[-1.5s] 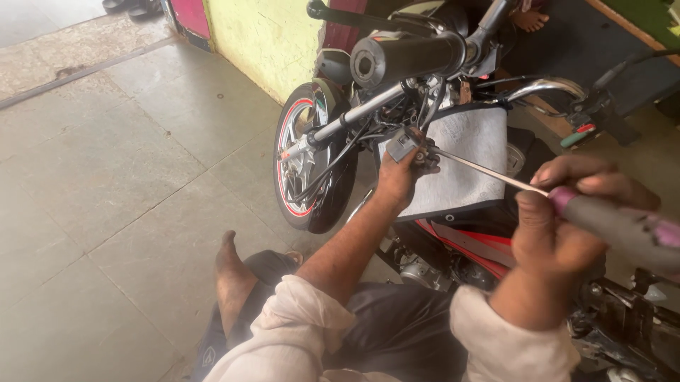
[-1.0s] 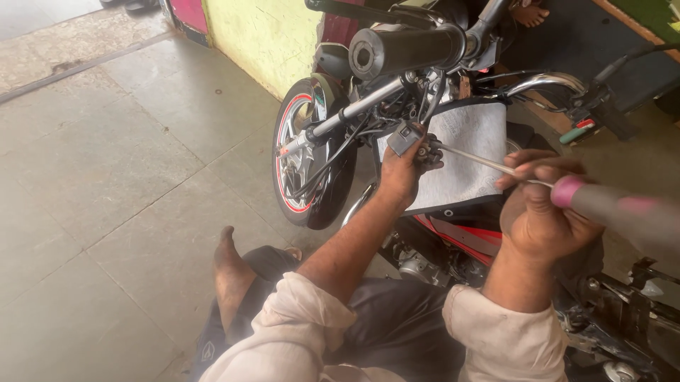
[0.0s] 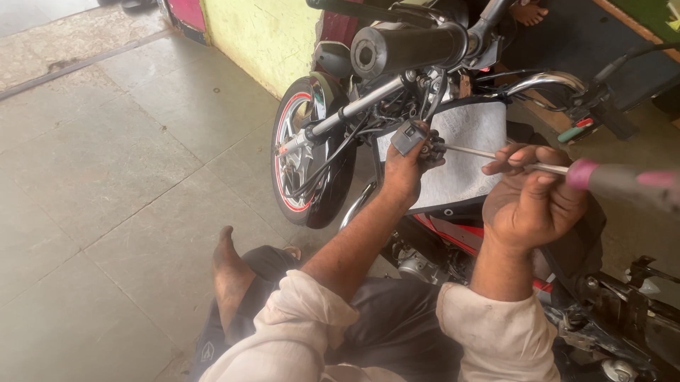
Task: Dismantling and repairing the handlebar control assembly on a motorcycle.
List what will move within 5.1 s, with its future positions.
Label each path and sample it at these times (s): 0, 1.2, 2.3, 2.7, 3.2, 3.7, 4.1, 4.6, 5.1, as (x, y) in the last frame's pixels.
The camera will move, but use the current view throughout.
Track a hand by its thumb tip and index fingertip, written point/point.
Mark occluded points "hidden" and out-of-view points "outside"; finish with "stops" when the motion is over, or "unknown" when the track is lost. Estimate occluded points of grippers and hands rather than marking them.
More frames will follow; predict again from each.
long screwdriver with pink and grey handle: (565, 172) hidden (413, 333) stops
grey and black wired handlebar switch assembly: (418, 142) (421, 142) (418, 136) (416, 136) (420, 136) (416, 136) (420, 135) (421, 134) (404, 139)
left hand: (424, 130)/(424, 126) (427, 129)/(431, 128) (420, 137)/(422, 128) (418, 137)/(424, 129) (416, 136)/(424, 131) (415, 135)/(427, 131) (419, 135)/(426, 130) (422, 141)/(422, 125) (404, 140)/(414, 139)

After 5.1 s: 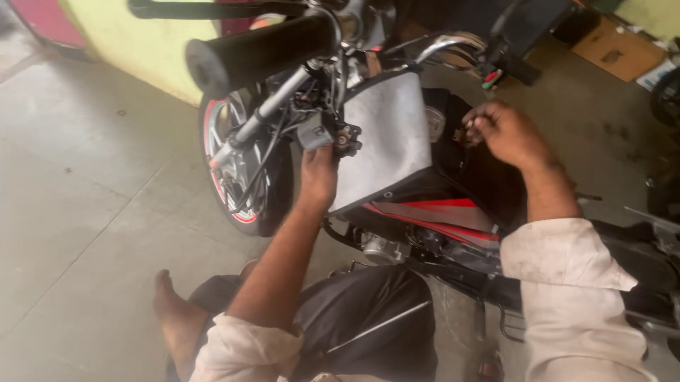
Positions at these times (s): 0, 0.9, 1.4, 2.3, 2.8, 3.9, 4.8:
left hand: (327, 137)/(339, 132) (317, 135)/(339, 133) (316, 133)/(341, 133) (328, 138)/(338, 138) (322, 135)/(344, 128) (330, 127)/(347, 125) (327, 120)/(348, 112)
right hand: (473, 120)/(465, 122) (468, 154)/(464, 150) (467, 154)/(463, 149) (486, 154)/(472, 152) (384, 151)/(380, 149) (354, 140)/(377, 149) (358, 149)/(366, 161)

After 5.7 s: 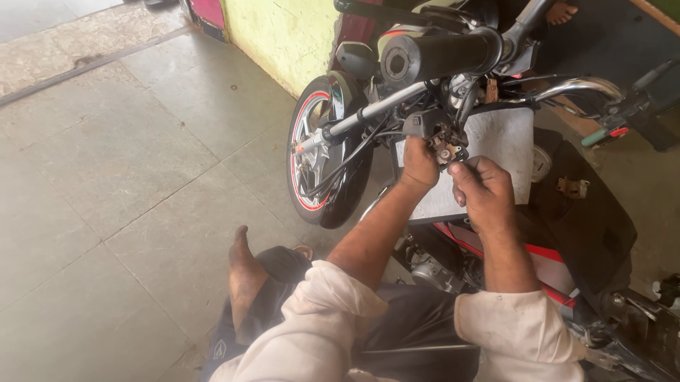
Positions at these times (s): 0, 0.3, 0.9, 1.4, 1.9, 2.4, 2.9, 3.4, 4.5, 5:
grey and black wired handlebar switch assembly: (436, 137) (435, 143) (433, 141) (434, 138) (432, 138) (434, 131) (435, 132) (438, 147) (457, 162) (455, 153)
left hand: (426, 147)/(429, 137) (427, 144)/(431, 128) (423, 142)/(428, 122) (421, 144)/(424, 135) (421, 132)/(432, 133) (416, 125)/(435, 132) (425, 123)/(443, 126) (437, 143)/(444, 131) (427, 183)/(452, 159) (452, 163)/(457, 139)
right hand: (454, 169)/(455, 179) (453, 173)/(452, 180) (462, 167)/(460, 178) (483, 156)/(474, 167) (438, 171)/(473, 134) (460, 139)/(464, 131) (465, 127)/(468, 127) (474, 122)/(473, 124) (475, 137)/(475, 135) (479, 132)/(477, 134)

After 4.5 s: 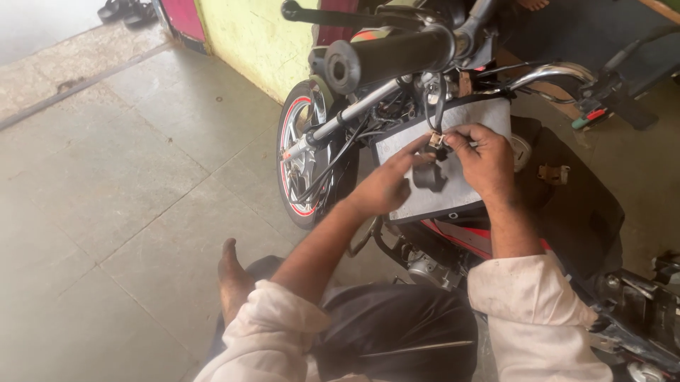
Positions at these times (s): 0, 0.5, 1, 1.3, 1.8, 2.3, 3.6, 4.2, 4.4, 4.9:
grey and black wired handlebar switch assembly: (432, 161) (431, 152) (436, 149) (437, 147) (430, 148) (442, 145) (427, 158) (438, 157) (441, 142) (434, 138)
left hand: (406, 184)/(427, 159) (429, 162)/(432, 138) (436, 154)/(432, 135) (437, 153)/(432, 135) (445, 149)/(434, 132) (448, 146)/(444, 128) (415, 161)/(419, 137) (415, 158)/(420, 136) (415, 163)/(419, 140) (421, 161)/(415, 139)
right hand: (447, 135)/(448, 133) (451, 129)/(450, 131) (457, 129)/(451, 134) (457, 134)/(451, 141) (449, 146)/(451, 139) (458, 144)/(461, 134) (450, 133)/(446, 119) (432, 171)/(465, 139) (449, 138)/(462, 119) (472, 109)/(456, 112)

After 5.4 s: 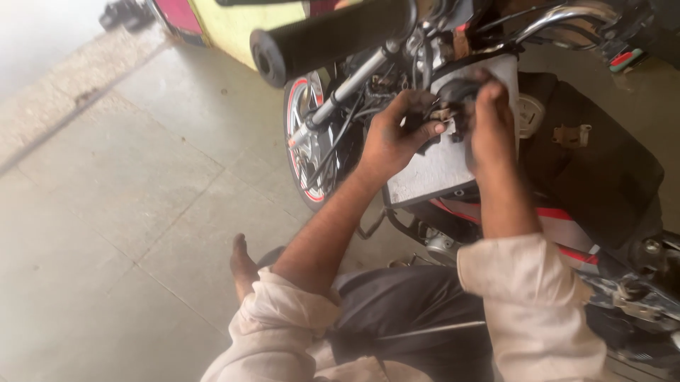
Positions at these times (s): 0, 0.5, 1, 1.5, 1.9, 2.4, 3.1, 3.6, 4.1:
grey and black wired handlebar switch assembly: (444, 112) (454, 112) (443, 110) (412, 132) (430, 128) (453, 126) (448, 122) (453, 125) (449, 130)
left hand: (444, 129)/(429, 99) (435, 116)/(438, 87) (441, 105)/(437, 107) (392, 111)/(395, 108) (425, 132)/(420, 103) (452, 148)/(458, 100) (453, 129)/(450, 102) (450, 134)/(455, 115) (447, 139)/(449, 121)
right hand: (488, 85)/(475, 76) (462, 127)/(470, 111) (453, 137)/(451, 129) (453, 134)/(449, 130) (464, 131)/(460, 128) (465, 126)/(459, 122) (466, 130)/(457, 123) (462, 131)/(471, 115) (462, 131)/(459, 122)

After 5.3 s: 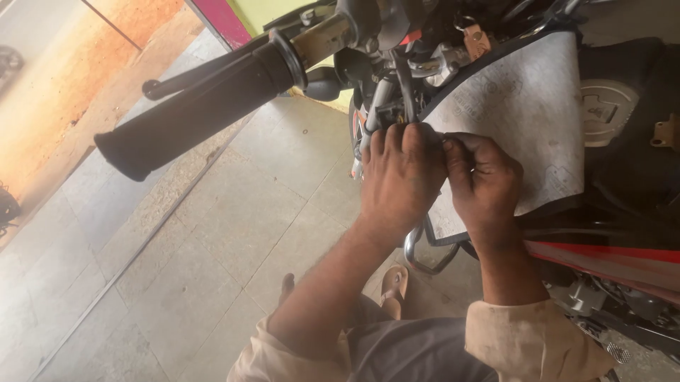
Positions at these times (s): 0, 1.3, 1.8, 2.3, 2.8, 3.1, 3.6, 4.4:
grey and black wired handlebar switch assembly: (440, 142) (469, 154) (452, 146) (437, 155) (447, 152) (459, 142) (459, 141) (480, 135)
left hand: (439, 150)/(424, 135) (463, 162)/(472, 121) (441, 153)/(433, 120) (415, 165)/(413, 135) (422, 170)/(415, 139) (428, 169)/(424, 144) (438, 177)/(431, 149) (453, 148)/(445, 151)
right hand: (450, 140)/(449, 137) (484, 149)/(477, 139) (467, 156)/(484, 138) (454, 146)/(465, 129) (452, 177)/(466, 164) (428, 171)/(437, 154) (432, 173)/(447, 162) (444, 172)/(462, 164)

